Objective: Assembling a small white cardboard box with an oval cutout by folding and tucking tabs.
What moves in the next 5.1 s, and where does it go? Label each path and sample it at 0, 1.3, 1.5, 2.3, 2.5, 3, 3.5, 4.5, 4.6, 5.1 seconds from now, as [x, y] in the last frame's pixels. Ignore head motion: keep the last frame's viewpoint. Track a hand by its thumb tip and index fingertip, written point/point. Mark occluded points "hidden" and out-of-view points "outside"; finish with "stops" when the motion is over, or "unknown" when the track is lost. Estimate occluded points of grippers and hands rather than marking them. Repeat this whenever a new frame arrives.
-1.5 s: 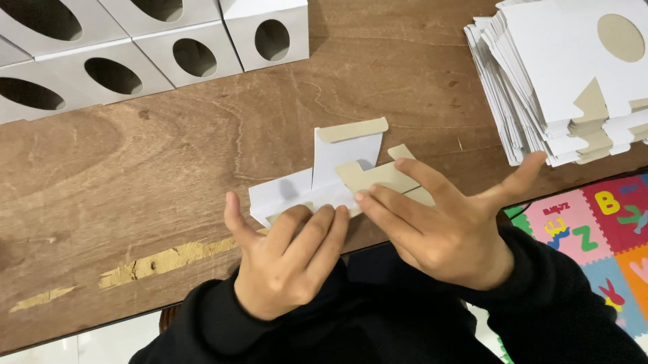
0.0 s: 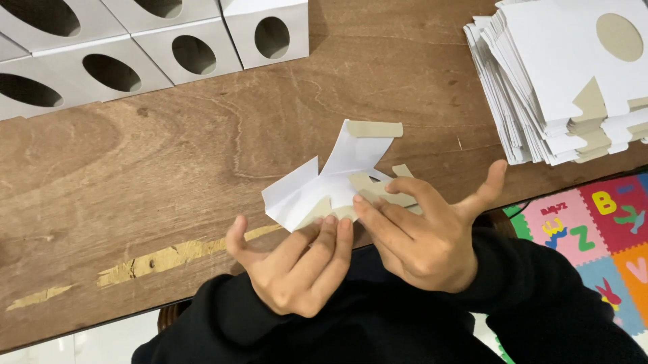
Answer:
white cardboard box blank with oval cutout: [339, 187] [358, 178] [355, 184] [344, 207] [345, 199] [350, 227] [349, 210] [301, 205] [299, 209] [299, 218]
left hand: [334, 220]/[345, 227] [339, 246]/[346, 224] [292, 227]/[316, 224] [344, 233]/[351, 225] [317, 229]/[316, 232] [351, 220]/[330, 183] [361, 245]/[337, 214] [387, 298]/[305, 215] [375, 318]/[318, 224] [361, 300]/[309, 233]
right hand: [367, 215]/[355, 201] [380, 201]/[367, 201] [385, 218]/[419, 152] [368, 227]/[372, 231] [401, 233]/[408, 159] [403, 219]/[384, 203] [397, 255]/[377, 209] [378, 245]/[370, 233] [371, 242]/[368, 235] [367, 252]/[391, 237]

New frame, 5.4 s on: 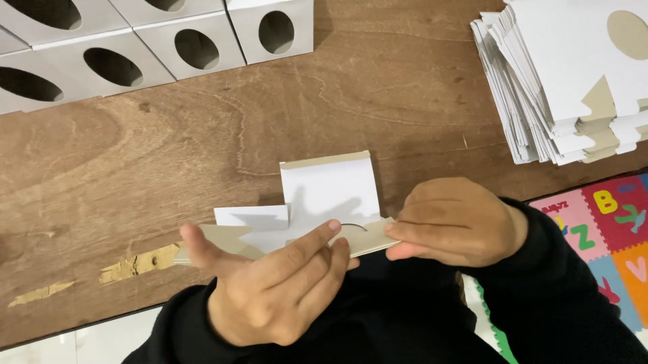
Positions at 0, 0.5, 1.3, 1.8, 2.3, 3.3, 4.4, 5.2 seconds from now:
white cardboard box blank with oval cutout: [304, 222] [318, 228] [340, 230] [349, 233] [375, 204] [376, 223] [363, 253] [374, 261]
left hand: [356, 275]/[330, 243] [359, 245]/[342, 248] [360, 264]/[345, 260] [359, 263]/[343, 259] [278, 226]/[286, 225] [333, 236]/[316, 244] [301, 258]/[306, 249] [318, 300]/[341, 263]
right hand: [388, 254]/[385, 228] [377, 257]/[388, 237] [399, 276]/[389, 248] [419, 261]/[388, 246] [521, 160]/[480, 128] [437, 195]/[432, 220] [425, 239]/[391, 253] [431, 246]/[388, 233]

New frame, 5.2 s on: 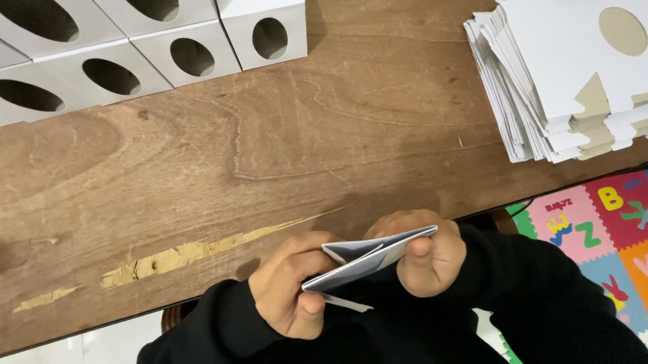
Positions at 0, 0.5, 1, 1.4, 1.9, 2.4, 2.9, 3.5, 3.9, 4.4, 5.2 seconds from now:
white cardboard box blank with oval cutout: [367, 261] [358, 255] [349, 268] [345, 254] [343, 242] [351, 229] [348, 231] [264, 197] [281, 204] [326, 138] [357, 128]
left hand: [310, 300]/[335, 264] [319, 260]/[290, 229] [303, 286]/[308, 273] [290, 266]/[299, 249] [288, 246]/[283, 234] [318, 250]/[302, 229] [305, 237]/[290, 233] [163, 199]/[186, 203] [194, 189]/[178, 178] [304, 219]/[259, 170] [325, 234]/[274, 162]
right hand: [424, 246]/[382, 233] [408, 244]/[394, 253] [402, 261]/[374, 262] [397, 224]/[406, 245] [404, 222]/[378, 237] [402, 196]/[412, 221] [404, 206]/[406, 230] [347, 223]/[345, 196] [347, 227]/[348, 213] [407, 178]/[410, 167] [398, 208]/[393, 178]

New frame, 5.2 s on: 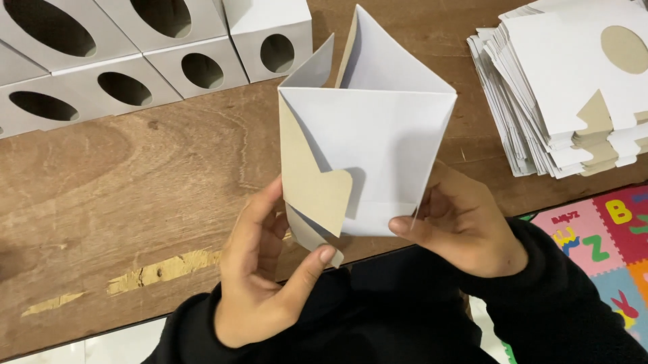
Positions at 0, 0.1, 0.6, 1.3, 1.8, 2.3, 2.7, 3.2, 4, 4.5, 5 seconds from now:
white cardboard box blank with oval cutout: [359, 147] [361, 158] [372, 197] [364, 217] [340, 221] [361, 227] [366, 223] [364, 245] [367, 272] [364, 299] [378, 301]
left hand: [326, 250]/[278, 179] [328, 271]/[304, 209] [315, 275]/[315, 225] [316, 273]/[320, 216] [281, 284]/[278, 229] [317, 302]/[303, 273] [328, 300]/[307, 275] [357, 325]/[302, 290] [353, 288]/[337, 292] [346, 318]/[377, 325] [359, 334]/[361, 313]
right hand: [399, 225]/[395, 195] [406, 229]/[399, 206] [412, 219]/[447, 195] [396, 244]/[409, 240] [396, 230]/[384, 160] [420, 299]/[398, 189] [401, 312]/[391, 187] [413, 301]/[385, 225] [410, 285]/[396, 265] [383, 338]/[380, 306] [428, 321]/[392, 293]

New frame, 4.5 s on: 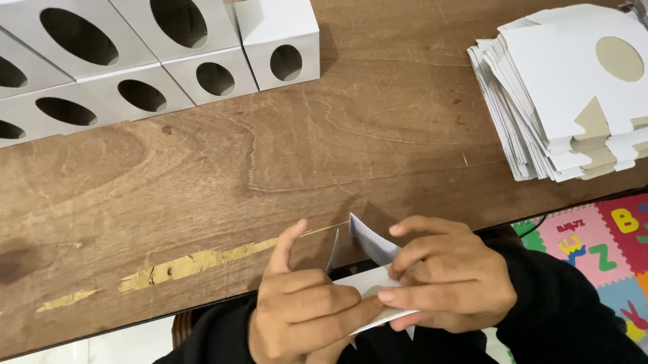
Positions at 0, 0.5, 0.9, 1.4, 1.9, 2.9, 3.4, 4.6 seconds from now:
white cardboard box blank with oval cutout: [370, 288] [382, 289] [365, 275] [366, 202] [388, 211] [330, 225] [314, 226] [366, 216]
left hand: [352, 303]/[382, 313] [365, 318]/[367, 301] [308, 276]/[312, 262] [236, 281]/[216, 198] [341, 272]/[332, 264] [269, 208]/[251, 260] [251, 211]/[238, 250] [358, 322]/[327, 273]
right hand: [387, 325]/[384, 295] [430, 306]/[396, 283] [442, 294]/[411, 191] [436, 261]/[436, 225] [432, 258]/[446, 244] [400, 208]/[391, 171] [369, 254]/[375, 236] [412, 259]/[430, 243]

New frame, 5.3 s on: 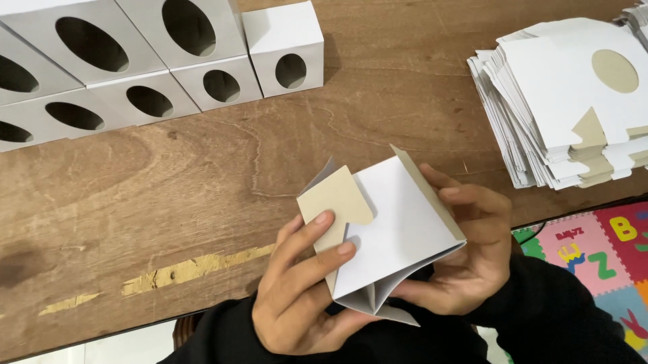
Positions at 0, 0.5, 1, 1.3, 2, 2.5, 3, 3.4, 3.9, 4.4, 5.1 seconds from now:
white cardboard box blank with oval cutout: [383, 231] [392, 233] [386, 241] [386, 256] [379, 283] [387, 287] [318, 233] [394, 221] [410, 267] [396, 264] [356, 249]
left hand: [379, 316]/[353, 273] [390, 321]/[355, 284] [375, 310]/[345, 294] [359, 301]/[305, 329] [394, 327]/[389, 293] [350, 275]/[353, 265] [240, 203]/[216, 184] [375, 323]/[337, 243] [379, 315]/[363, 264] [358, 290]/[367, 262] [309, 239]/[306, 234]
right hand: [388, 289]/[440, 234] [382, 300]/[441, 228] [449, 305]/[468, 254] [425, 294]/[428, 250] [386, 316]/[392, 290] [407, 266]/[402, 256] [399, 262]/[401, 253] [481, 237]/[469, 233] [458, 289]/[477, 260] [424, 269]/[444, 223] [396, 235]/[406, 250]

